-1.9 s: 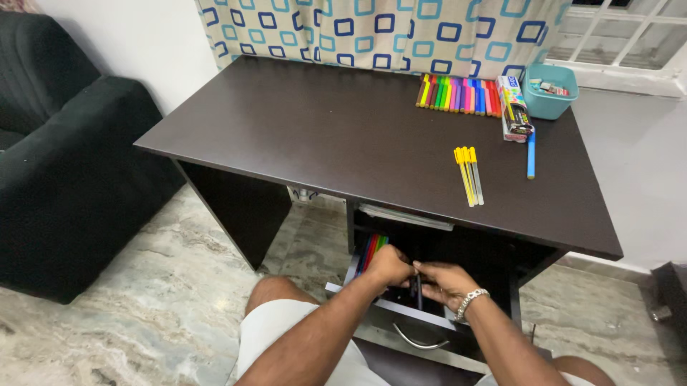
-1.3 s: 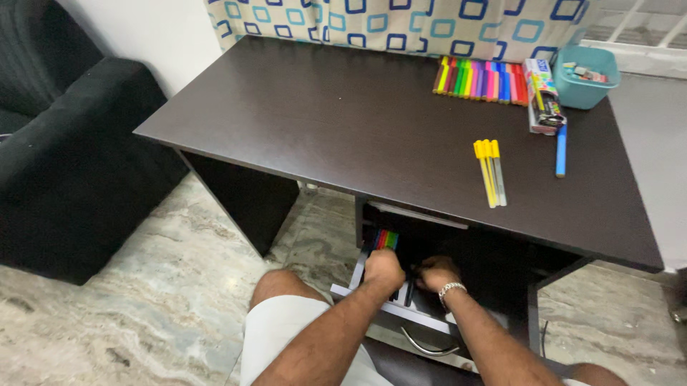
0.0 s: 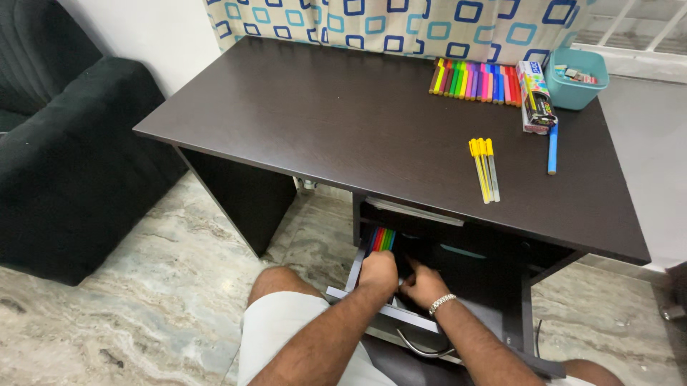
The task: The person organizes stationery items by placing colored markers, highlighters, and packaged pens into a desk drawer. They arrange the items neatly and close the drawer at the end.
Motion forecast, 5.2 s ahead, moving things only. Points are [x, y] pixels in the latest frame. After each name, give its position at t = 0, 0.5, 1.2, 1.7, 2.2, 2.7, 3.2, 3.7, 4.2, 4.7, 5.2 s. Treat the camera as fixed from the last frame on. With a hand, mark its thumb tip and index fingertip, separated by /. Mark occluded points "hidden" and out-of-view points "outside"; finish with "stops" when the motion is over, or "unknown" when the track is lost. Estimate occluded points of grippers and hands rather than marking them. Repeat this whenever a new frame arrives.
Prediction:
bunch of yellow pens: [484, 169] [484, 169] [484, 169] [489, 175] [485, 170] [479, 192] [469, 205] [470, 214] [457, 261] [438, 278] [426, 270]
left hand: [388, 270]/[387, 267] [393, 268]/[390, 262] [448, 263]/[443, 255] [489, 177]/[484, 171] [494, 176]/[489, 173] [486, 200]/[476, 199] [480, 214]/[471, 207] [479, 224]/[473, 214] [463, 279]/[456, 263] [445, 286]/[438, 282] [428, 274]/[423, 271]
right hand: [404, 289]/[408, 255] [403, 283]/[409, 252] [454, 272]/[455, 250] [507, 181]/[514, 174] [496, 173]/[502, 168] [489, 195]/[495, 192] [479, 209]/[488, 204] [478, 221]/[480, 214] [468, 274]/[464, 266] [446, 286]/[446, 287] [433, 270]/[430, 269]

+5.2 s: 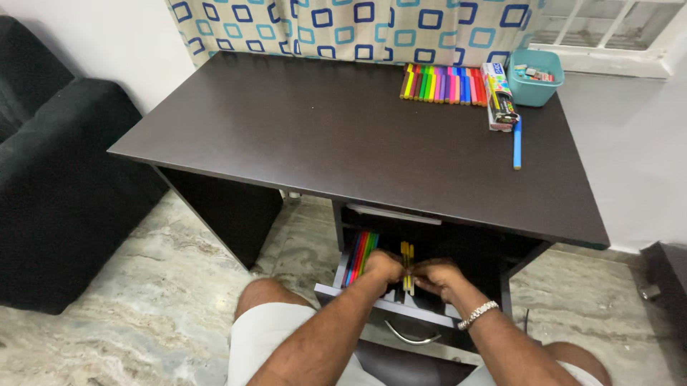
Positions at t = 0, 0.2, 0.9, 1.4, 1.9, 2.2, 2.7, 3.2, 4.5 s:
bunch of yellow pens: [408, 267] [412, 265] [416, 268] [407, 264] [393, 266] [388, 267] [387, 268] [386, 273] [389, 274]
left hand: [407, 271]/[402, 269] [411, 269]/[406, 264] [410, 269]/[405, 264] [365, 256]/[368, 251] [372, 266]/[377, 259] [377, 268]/[374, 263] [380, 268]/[374, 262] [379, 270]/[375, 263] [373, 268]/[381, 257]
right hand: [413, 266]/[410, 266] [420, 263]/[417, 262] [422, 275]/[420, 277] [410, 265]/[414, 267] [398, 269]/[402, 263] [399, 257]/[405, 247] [395, 256]/[393, 241] [393, 256]/[389, 242] [406, 262]/[407, 255]

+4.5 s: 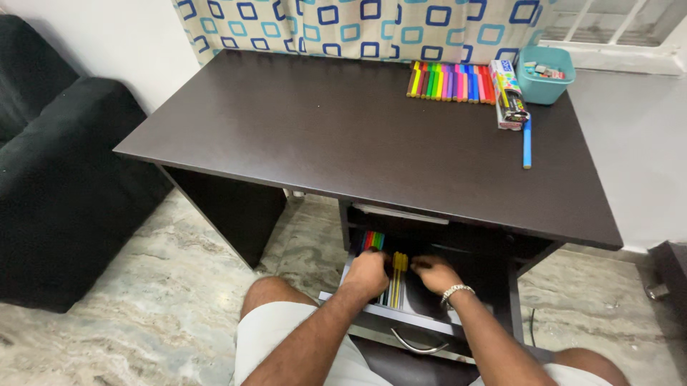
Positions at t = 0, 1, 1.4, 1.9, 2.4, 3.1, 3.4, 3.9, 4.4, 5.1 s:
blue pen: [527, 143] [527, 143] [525, 144] [531, 150] [534, 181] [414, 275] [427, 263] [424, 275] [407, 276] [407, 280]
left hand: [381, 273]/[388, 261] [507, 233]/[505, 224] [504, 176]/[507, 164] [496, 176]/[496, 166] [480, 195]/[485, 191] [402, 273]/[392, 266] [397, 284]/[397, 277] [384, 276]/[384, 268] [388, 280]/[389, 277] [391, 298]/[391, 282]
right hand: [414, 267]/[415, 259] outside/[686, 167] [520, 169]/[534, 156] [534, 164]/[546, 161] [533, 205]/[543, 203] [435, 295]/[434, 289] [441, 282]/[442, 281] [419, 292]/[429, 275] [409, 278]/[417, 252] [405, 288]/[415, 255]

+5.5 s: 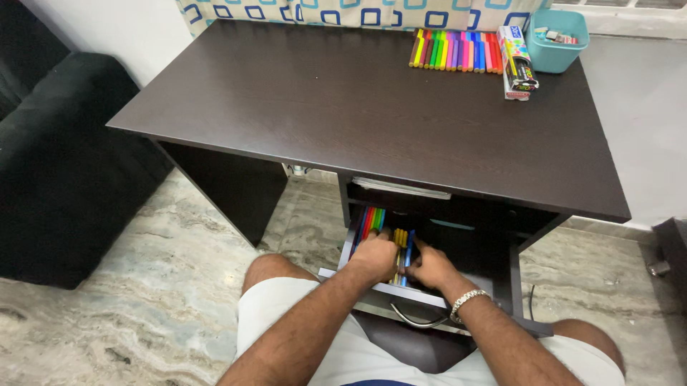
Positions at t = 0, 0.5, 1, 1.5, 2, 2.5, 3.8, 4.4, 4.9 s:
set of colored connector markers: [456, 51] [456, 51] [456, 51] [456, 51] [456, 51] [456, 51] [453, 53] [443, 55] [436, 66]
left hand: [397, 272]/[393, 257] [397, 267]/[390, 255] [401, 250]/[395, 243] [404, 243]/[402, 236] [446, 205]/[447, 194] [426, 144]/[427, 136] [443, 86]/[436, 62] [440, 88]/[426, 66] [434, 102]/[420, 77]
right hand: [402, 271]/[415, 235] [402, 266]/[421, 233] [407, 259]/[420, 234] [415, 266]/[422, 249] [445, 216]/[446, 207] [468, 150]/[477, 139] [450, 90]/[462, 67] [449, 91]/[456, 69] [442, 108]/[453, 83]

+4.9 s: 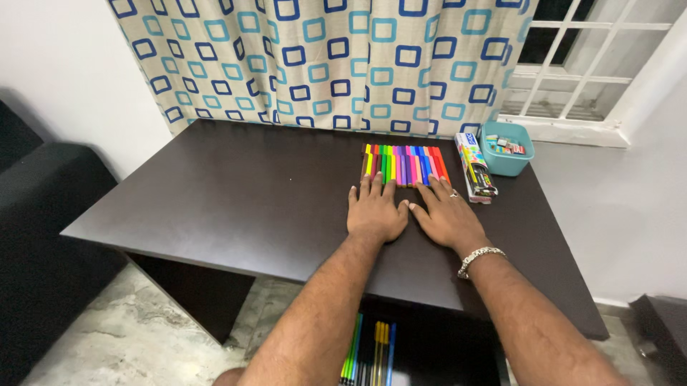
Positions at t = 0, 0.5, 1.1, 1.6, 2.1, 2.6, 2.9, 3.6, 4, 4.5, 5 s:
set of colored connector markers: [404, 166] [402, 181] [402, 205] [404, 238] [412, 281] [413, 304] [419, 322] outside [429, 361] [427, 356] [434, 365]
left hand: [405, 203]/[390, 178] [402, 220]/[386, 192] [396, 247]/[385, 215] [394, 280]/[385, 249] [404, 330]/[392, 296] [356, 298]/[348, 292] [367, 322]/[351, 299] [387, 373]/[386, 377] [400, 346]/[392, 345] [402, 355]/[392, 347] [397, 362]/[392, 352]
right hand: [413, 207]/[421, 184] [410, 224]/[427, 193] [409, 251]/[428, 217] [406, 281]/[428, 250] [422, 326]/[441, 297] [467, 316]/[476, 313] [472, 341]/[479, 322] outside [461, 366]/[461, 367] [456, 374]/[459, 363] [439, 383]/[453, 374]

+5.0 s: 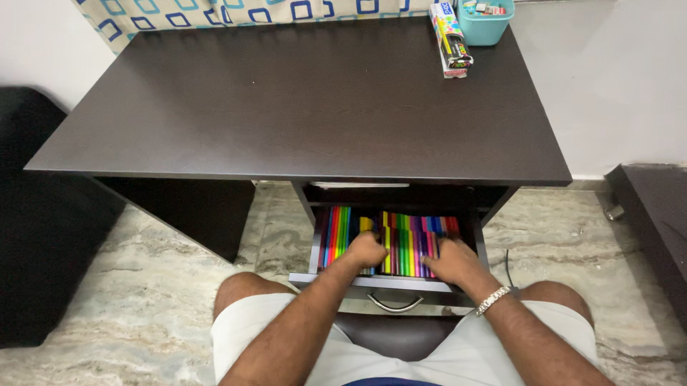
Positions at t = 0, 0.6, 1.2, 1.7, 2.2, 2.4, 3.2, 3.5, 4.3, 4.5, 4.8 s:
left hand: [387, 251]/[382, 244] [359, 240]/[352, 239] [343, 240]/[347, 240] [352, 245]/[344, 235] [363, 249]/[360, 233] [363, 253]/[362, 237] [363, 254]/[369, 236] [369, 258]/[367, 232] [367, 257]/[361, 222] [368, 264]/[365, 225] [371, 269]/[367, 229]
right hand: [423, 259]/[437, 251] [419, 263]/[429, 242] [374, 260]/[381, 227] [372, 269]/[375, 235] [371, 269]/[372, 239] [371, 269]/[371, 237] [372, 272]/[372, 237] [371, 263]/[377, 233] [393, 255]/[406, 221] [389, 262]/[399, 221] [391, 276]/[394, 233]

